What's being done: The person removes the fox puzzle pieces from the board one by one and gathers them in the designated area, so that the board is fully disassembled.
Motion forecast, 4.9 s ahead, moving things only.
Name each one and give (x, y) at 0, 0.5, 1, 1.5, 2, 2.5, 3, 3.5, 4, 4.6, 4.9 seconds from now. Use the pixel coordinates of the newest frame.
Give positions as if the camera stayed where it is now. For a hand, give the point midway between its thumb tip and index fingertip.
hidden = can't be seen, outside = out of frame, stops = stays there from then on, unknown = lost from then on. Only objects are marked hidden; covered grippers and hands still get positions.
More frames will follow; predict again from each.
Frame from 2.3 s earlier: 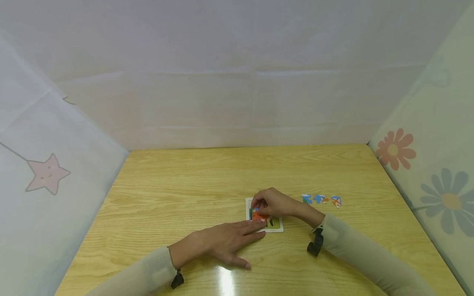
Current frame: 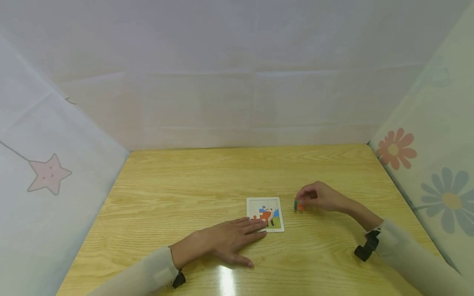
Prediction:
orange and dark green puzzle piece: (299, 206) (310, 211) stops
right hand: (290, 202) (301, 208) (303, 209) (303, 209) (297, 207) (275, 205) (261, 207) (256, 209) stops

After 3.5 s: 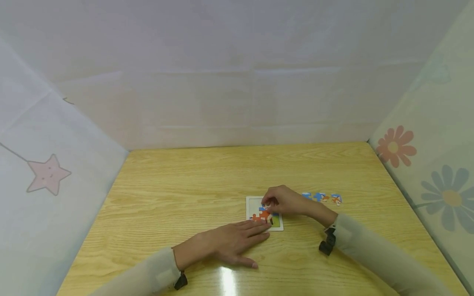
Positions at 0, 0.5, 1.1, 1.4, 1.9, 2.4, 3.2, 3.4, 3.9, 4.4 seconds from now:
orange and blue puzzle piece: (264, 213) (264, 213) (264, 213) (264, 213) (263, 213) (268, 211) (288, 210) (296, 210) (314, 210) (325, 211)
right hand: (256, 208) (255, 209) (255, 209) (255, 208) (254, 208) (258, 206) (279, 205) (287, 204) (305, 205) (315, 205)

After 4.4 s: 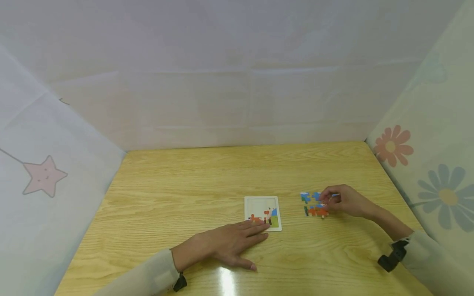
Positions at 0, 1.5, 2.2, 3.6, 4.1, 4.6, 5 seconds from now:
right hand: (313, 205) (313, 206) (286, 203) (262, 212) stops

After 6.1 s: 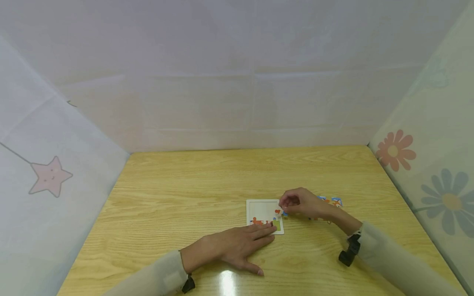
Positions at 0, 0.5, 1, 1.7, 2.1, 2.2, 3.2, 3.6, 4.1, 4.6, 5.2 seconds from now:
blue, white and orange puzzle piece: (281, 213) (298, 212) (316, 212) (336, 213) (341, 214) stops
right hand: (273, 208) (289, 207) (307, 209) (326, 210) (332, 211) (332, 211) (332, 211) (319, 207) (288, 206) (264, 209) (249, 215)

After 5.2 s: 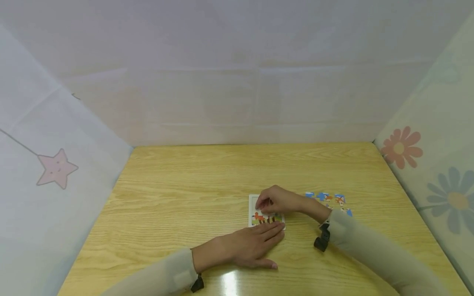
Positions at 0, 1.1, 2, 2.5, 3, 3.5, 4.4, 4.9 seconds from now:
orange and light green corner puzzle piece: (257, 219) (257, 219) (258, 215) (269, 209) (285, 210) (303, 217) (319, 223) (319, 224)
right hand: (250, 210) (249, 213) (249, 210) (260, 203) (275, 205) (295, 210) (309, 219) (310, 219)

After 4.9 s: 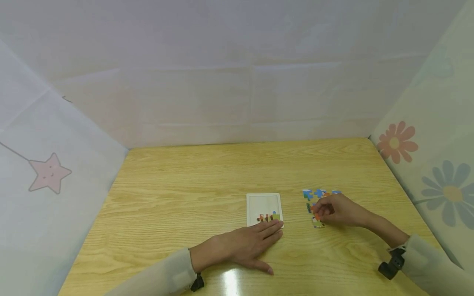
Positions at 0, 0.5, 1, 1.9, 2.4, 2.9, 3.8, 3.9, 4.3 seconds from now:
right hand: (308, 216) (307, 215) (286, 208) (257, 210) (254, 214) (252, 215) (253, 215) (253, 214) (259, 208)

